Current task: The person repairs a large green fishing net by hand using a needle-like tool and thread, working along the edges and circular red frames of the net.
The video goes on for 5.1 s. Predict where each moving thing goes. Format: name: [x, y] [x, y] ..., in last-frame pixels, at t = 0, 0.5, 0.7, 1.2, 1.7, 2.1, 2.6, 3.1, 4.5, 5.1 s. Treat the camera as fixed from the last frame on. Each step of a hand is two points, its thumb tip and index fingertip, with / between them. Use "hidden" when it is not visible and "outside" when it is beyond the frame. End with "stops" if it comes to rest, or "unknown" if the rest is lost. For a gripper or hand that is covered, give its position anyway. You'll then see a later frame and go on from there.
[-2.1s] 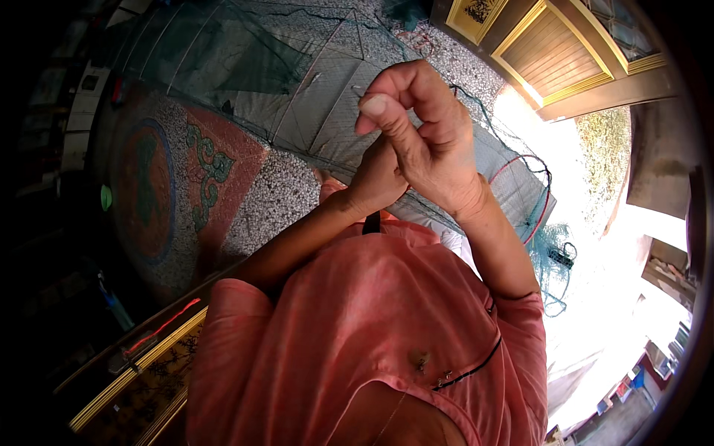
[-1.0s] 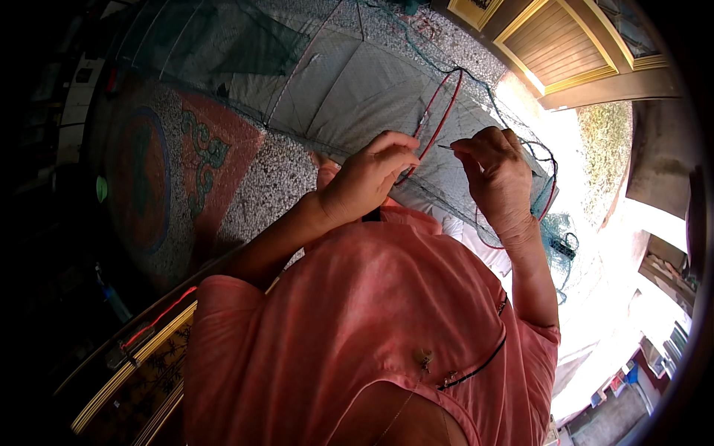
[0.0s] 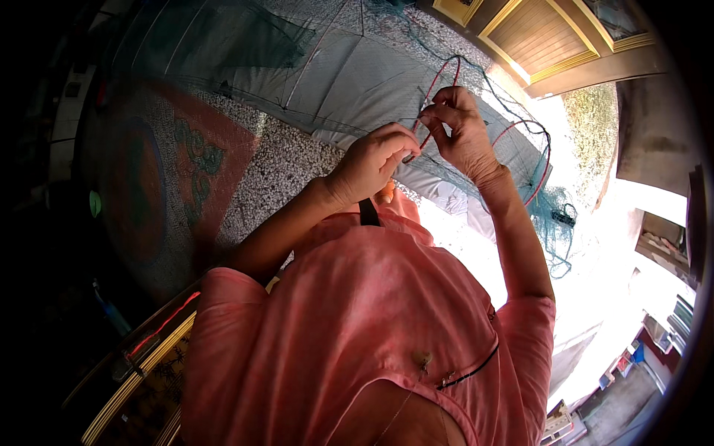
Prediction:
black netting needle with metal tip: [437, 123] [427, 122] [426, 125] [418, 142] [549, 192] [469, 160] [447, 149] [445, 141] hidden [427, 99]
left hand: [405, 147]/[415, 146] [413, 143]/[419, 144] [417, 147]/[421, 145] [432, 142]/[439, 112] [420, 157]/[419, 151] [403, 191]/[410, 188] [410, 170]/[411, 169] [413, 170]/[411, 164] [422, 151]/[421, 144] [363, 152]/[370, 155]
right hand: [432, 122]/[428, 115] [421, 125]/[422, 116] [411, 128]/[410, 120] [417, 165]/[428, 137] [545, 174]/[545, 166] [473, 162]/[469, 157] [445, 150]/[443, 146] [419, 158]/[415, 149] unknown

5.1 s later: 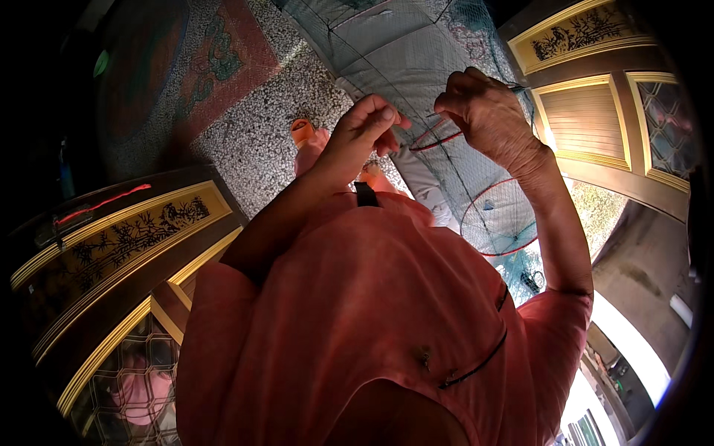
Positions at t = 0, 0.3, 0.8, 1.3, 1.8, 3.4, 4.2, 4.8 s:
black netting needle with metal tip: [480, 99] [461, 109] [437, 123] [439, 126] [378, 75] [414, 93] [327, 142] [542, 33]
left hand: [391, 111]/[396, 119] [393, 118]/[398, 125] [360, 97]/[368, 101] [413, 134]/[417, 132] [423, 136]/[417, 121] [347, 80]/[350, 85] [393, 95]/[397, 88] [388, 88]/[392, 94]
right hand: [450, 112]/[448, 110] [442, 119]/[438, 115] [416, 135]/[411, 129] [408, 135]/[406, 126] [370, 26]/[351, 26] [397, 104]/[393, 97] [323, 140]/[325, 131] outside

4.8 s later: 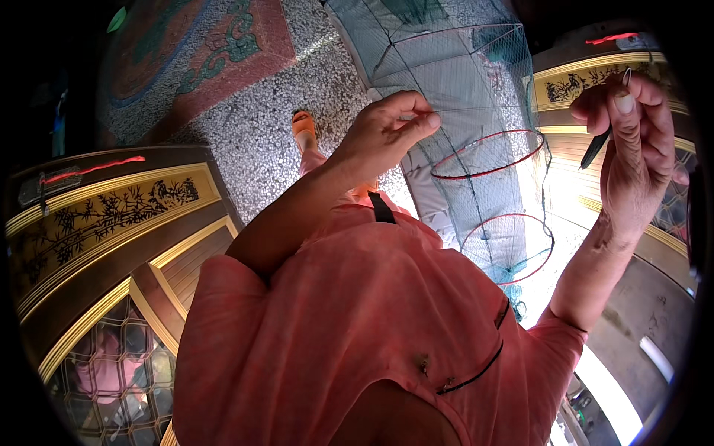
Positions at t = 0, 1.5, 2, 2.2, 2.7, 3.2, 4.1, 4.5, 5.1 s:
black netting needle with metal tip: [604, 132] [423, 91] [434, 105] [428, 105] outside [659, 117] [452, 81] [410, 77] [407, 82]
left hand: [437, 119]/[435, 124] [387, 89]/[386, 93] [379, 86]/[380, 91] [411, 107]/[415, 101] [423, 125]/[428, 107] [406, 67]/[410, 84] [376, 60]/[378, 70] [365, 63]/[367, 70] [386, 86]/[393, 87]
right hand: [616, 98]/[601, 66] [410, 97]/[405, 82] [416, 102]/[415, 95] [407, 104]/[409, 93] outside unknown

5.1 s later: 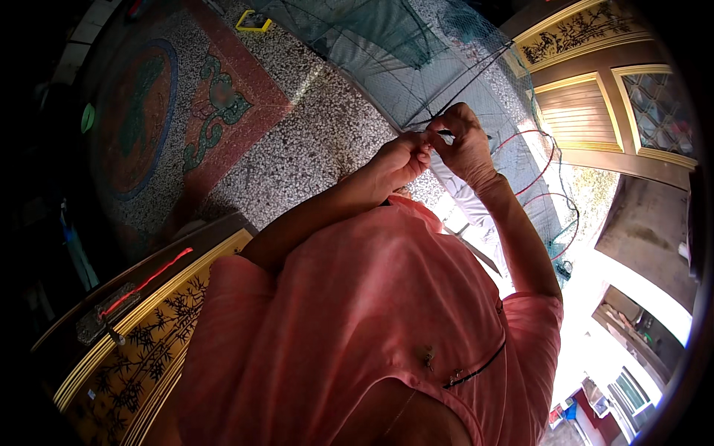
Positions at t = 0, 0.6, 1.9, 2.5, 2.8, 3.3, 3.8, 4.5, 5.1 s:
black netting needle with metal tip: [448, 133] [527, 101] [451, 140] [438, 117] [443, 108] [421, 69] [589, 172] [555, 201] [494, 129]
left hand: [425, 134]/[431, 134] [449, 165]/[453, 150] [427, 104]/[422, 103] [422, 94]/[417, 99] [422, 82]/[418, 86] [410, 75]/[419, 66] [433, 98]/[436, 84] [444, 95]/[440, 98] [451, 72]/[445, 80]
right hand: [433, 135]/[432, 128] [572, 69]/[531, 49] [442, 136]/[444, 134] [434, 123]/[438, 122] [426, 100]/[434, 98] [418, 74]/[428, 69] [656, 174]/[637, 166] [557, 194]/[553, 193] [494, 135]/[493, 126]

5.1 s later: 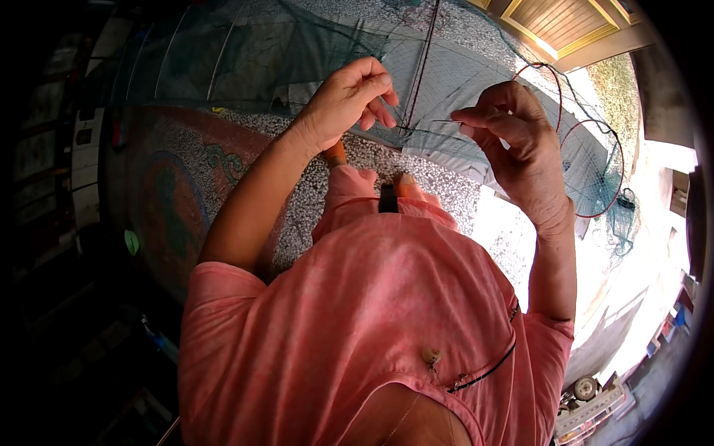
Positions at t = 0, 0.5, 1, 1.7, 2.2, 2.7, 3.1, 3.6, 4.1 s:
black netting needle with metal tip: [469, 124] [447, 117] [416, 107] [384, 102] [637, 54] [520, 75] [482, 87] [419, 87] [430, 86]
left hand: [391, 80]/[391, 91] [392, 92]/[390, 101] [370, 68]/[372, 76] [382, 100]/[384, 101] [414, 109]/[413, 105] [389, 73]/[394, 83] [396, 61]/[399, 74] [385, 68]/[387, 76] [380, 49]/[383, 58]
right hand: [473, 131]/[465, 122] [438, 117]/[435, 114] [393, 109]/[399, 98] [388, 106]/[388, 98] unknown

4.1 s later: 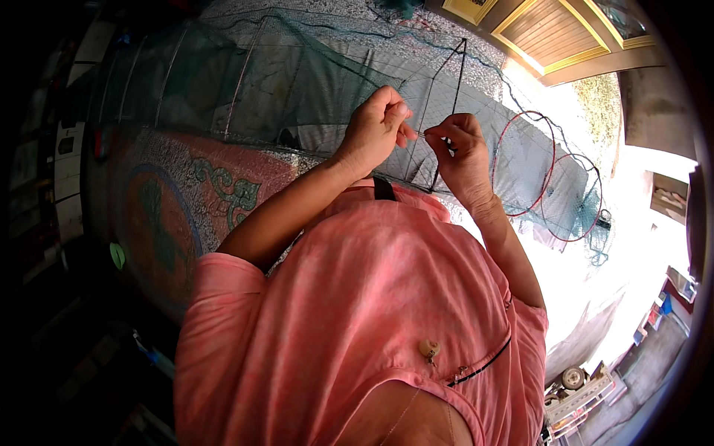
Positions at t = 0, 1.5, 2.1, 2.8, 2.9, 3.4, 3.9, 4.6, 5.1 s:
black netting needle with metal tip: [446, 143] [641, 125] [479, 119] [453, 112] [452, 110] [448, 113] [414, 55] [552, 59] [483, 88]
left hand: [405, 105]/[407, 113] [437, 122]/[440, 126] [431, 93]/[433, 104] [411, 64]/[413, 72] [412, 66]/[415, 75] [432, 108]/[434, 112] [434, 101]/[436, 105] [431, 71]/[437, 80] [430, 66]/[435, 75]

